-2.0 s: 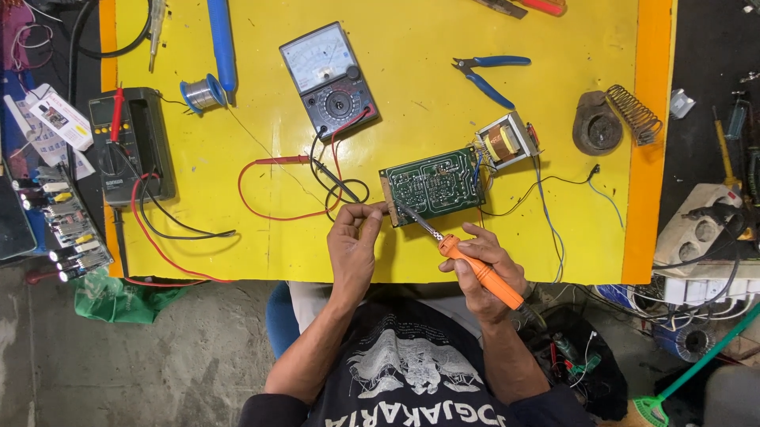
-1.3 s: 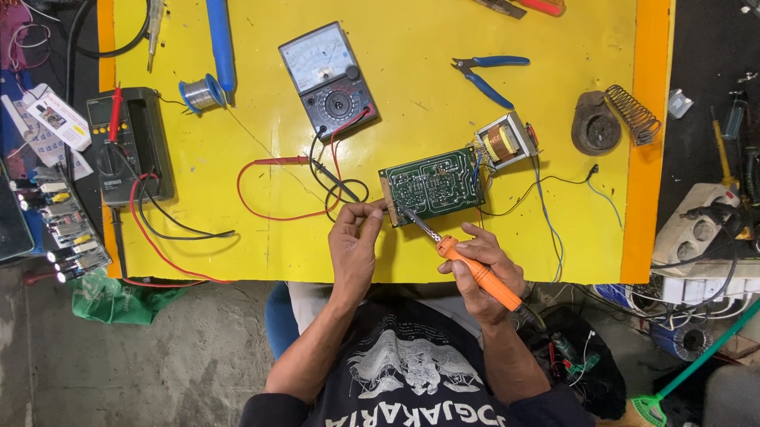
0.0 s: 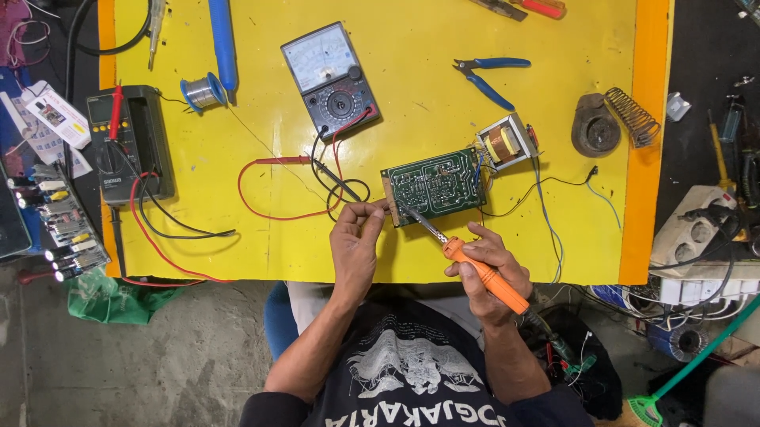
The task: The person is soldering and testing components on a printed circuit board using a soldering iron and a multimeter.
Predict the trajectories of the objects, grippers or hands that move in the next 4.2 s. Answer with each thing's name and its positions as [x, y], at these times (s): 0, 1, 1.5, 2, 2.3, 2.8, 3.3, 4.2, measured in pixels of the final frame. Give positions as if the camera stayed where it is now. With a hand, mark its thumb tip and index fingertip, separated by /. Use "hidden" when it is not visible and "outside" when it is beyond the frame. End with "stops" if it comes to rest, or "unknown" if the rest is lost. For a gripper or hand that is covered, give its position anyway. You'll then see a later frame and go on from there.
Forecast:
orange soldering iron: [477, 268] [468, 253] [465, 253] [461, 256] [459, 258] [460, 258] [474, 254] [441, 232]
left hand: [378, 212]/[377, 211] [381, 203]/[380, 206] [382, 205]/[380, 206] [385, 204]/[383, 204] [385, 205]/[384, 203] [383, 203]/[384, 201] [379, 204]/[378, 204] [402, 239]/[401, 230]
right hand: [462, 264]/[463, 254] [454, 250]/[455, 238] [453, 250]/[454, 238] [447, 254]/[449, 243] [442, 256]/[445, 245] [443, 255]/[445, 244] [460, 251]/[463, 238] [420, 234]/[425, 227]

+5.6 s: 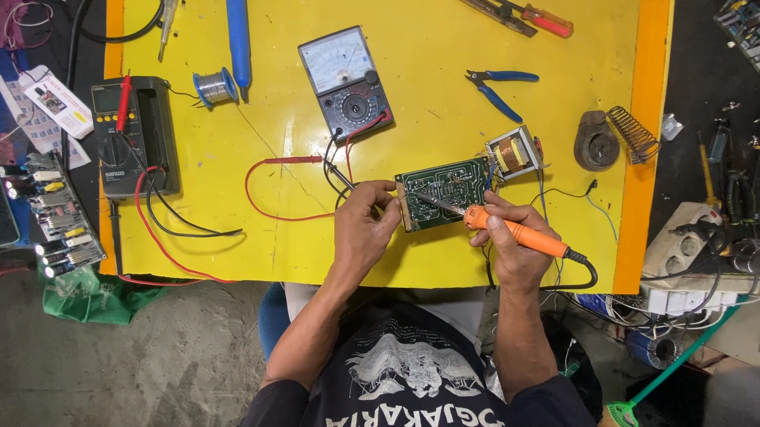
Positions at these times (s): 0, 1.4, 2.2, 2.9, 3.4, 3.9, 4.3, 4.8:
orange soldering iron: [499, 225] [512, 236] [524, 245] [539, 256] [541, 260] [687, 244] [678, 205] [661, 186]
thin strand of solder wire: [292, 177] [292, 167] [294, 167] [297, 159] stops
left hand: [393, 203]/[394, 205] [382, 191]/[387, 190] [392, 195]/[393, 194] [409, 203]/[395, 173] [410, 203]/[398, 169] [418, 201]/[404, 168] [408, 196]/[402, 175] [409, 198]/[407, 168]
right hand: [492, 218]/[491, 210] [505, 232]/[504, 222] [518, 242]/[521, 229] [535, 253]/[538, 238] [537, 257]/[541, 244] [691, 239]/[692, 236] [680, 194]/[687, 191] [620, 201]/[619, 196]

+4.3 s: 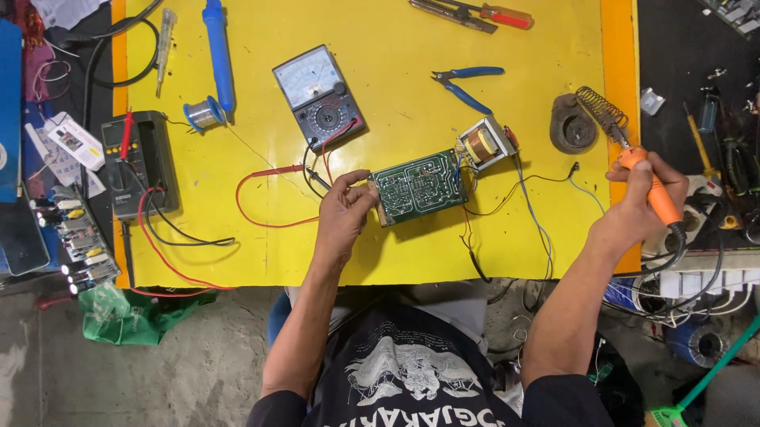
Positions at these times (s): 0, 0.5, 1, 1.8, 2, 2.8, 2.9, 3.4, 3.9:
orange soldering iron: [642, 174] [623, 158] stops
red probe of the analog multimeter: [278, 171] [278, 171] [278, 171] [278, 171] [278, 171] [278, 171] [278, 171] [282, 164] [248, 153]
left hand: [375, 193]/[370, 175] [378, 195]/[374, 167] [360, 199]/[354, 177] [371, 198]/[349, 165] [349, 205]/[332, 168] [165, 80]/[128, 62] [164, 75]/[138, 68] [271, 143]/[259, 138] [157, 67]/[148, 80]
right hand: [642, 164]/[650, 160] [587, 178]/[587, 173] [535, 107]/[534, 106] [421, 79]/[424, 78] [410, 100]/[413, 95] [442, 270]/[436, 262] [428, 273]/[420, 267] [415, 288]/[407, 282] [406, 295]/[399, 288]

